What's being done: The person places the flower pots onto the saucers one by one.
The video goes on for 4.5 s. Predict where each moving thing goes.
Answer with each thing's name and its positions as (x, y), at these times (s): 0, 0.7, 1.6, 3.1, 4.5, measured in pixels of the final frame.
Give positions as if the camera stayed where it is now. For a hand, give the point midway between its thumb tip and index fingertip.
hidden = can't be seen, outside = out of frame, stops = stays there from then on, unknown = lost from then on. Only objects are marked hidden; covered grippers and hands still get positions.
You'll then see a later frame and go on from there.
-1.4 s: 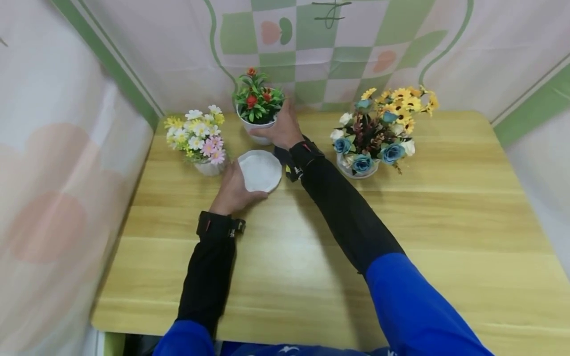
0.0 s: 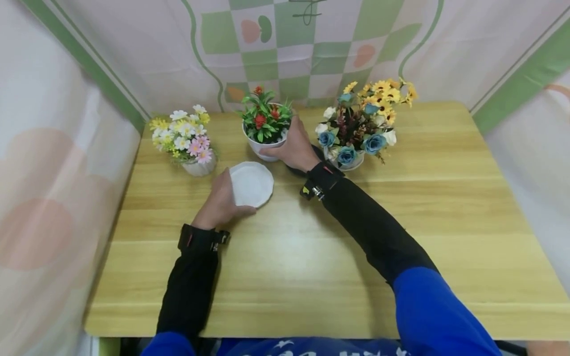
white pot with red flowers: (268, 132) (273, 139) (284, 143) (255, 170) (260, 174)
white saucer: (251, 185) (266, 200) (264, 192) (260, 195) (259, 198)
left hand: (254, 189) (267, 203) (265, 195) (267, 182) (269, 185)
right hand: (286, 130) (293, 138) (304, 144) (271, 165) (275, 176)

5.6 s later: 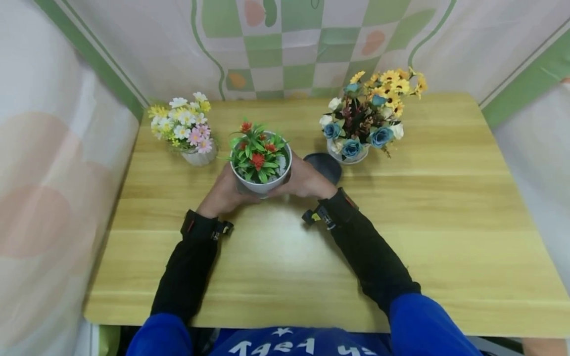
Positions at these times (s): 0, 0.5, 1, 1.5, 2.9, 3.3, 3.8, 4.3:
white pot with red flowers: (261, 165) (262, 163) (266, 156) (269, 145) (275, 114) stops
white saucer: (261, 189) (261, 187) (264, 182) (268, 171) (275, 143) (275, 139) stops
left hand: (271, 175) (271, 174) (273, 168) (277, 159) (283, 133) (282, 128) (278, 134) (265, 168)
right hand: (278, 167) (278, 165) (282, 160) (284, 153) (292, 125) (293, 121) (300, 135) (325, 173)

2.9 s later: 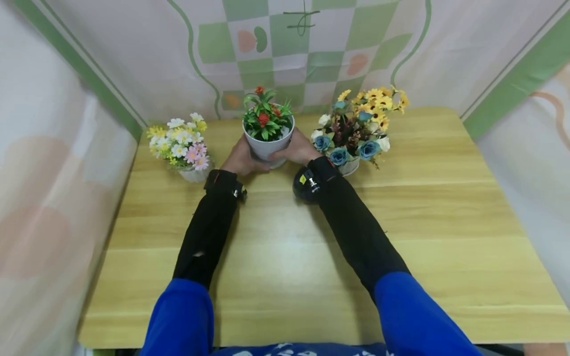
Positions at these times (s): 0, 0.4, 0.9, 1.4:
left hand: (276, 147) (276, 143) (272, 148) (260, 181)
right hand: (284, 140) (285, 136) (292, 148) (318, 184)

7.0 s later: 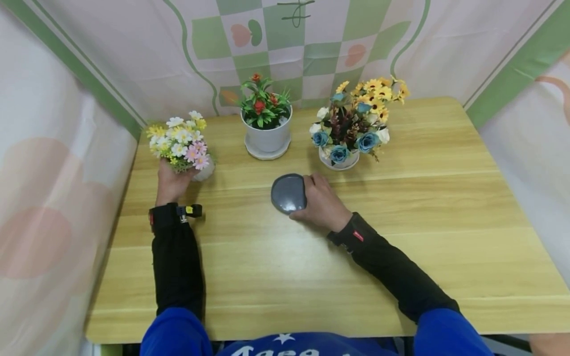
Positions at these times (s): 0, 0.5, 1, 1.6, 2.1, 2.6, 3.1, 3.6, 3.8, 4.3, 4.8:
small pot with white, yellow and pink daisies: hidden hidden hidden (219, 155) (228, 156) (232, 158) (235, 159) (242, 159) (245, 159) (250, 161) (254, 162)

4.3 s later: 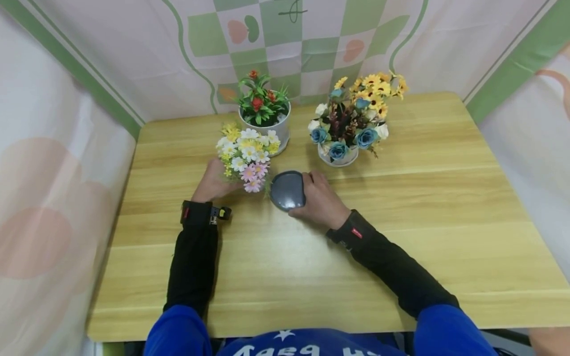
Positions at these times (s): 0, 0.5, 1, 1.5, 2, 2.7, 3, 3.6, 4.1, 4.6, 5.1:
dark gray saucer: (289, 191) (289, 190) (289, 191) (291, 191) (299, 194) (300, 195) hidden hidden hidden hidden hidden
small pot with white, yellow and pink daisies: (248, 159) (252, 160) (250, 157) (267, 164) (290, 174) (292, 177) (292, 178) (290, 177) (284, 167) (282, 155) (285, 144)
left hand: (260, 166) (263, 167) (260, 166) (275, 170) (294, 179) (296, 177) (300, 185) (305, 192) (297, 183) (295, 172) (294, 163)
right hand: (308, 196) (307, 196) (308, 196) (308, 196) (317, 195) (324, 204) (314, 191) (312, 186) (312, 187) (312, 177) (313, 167)

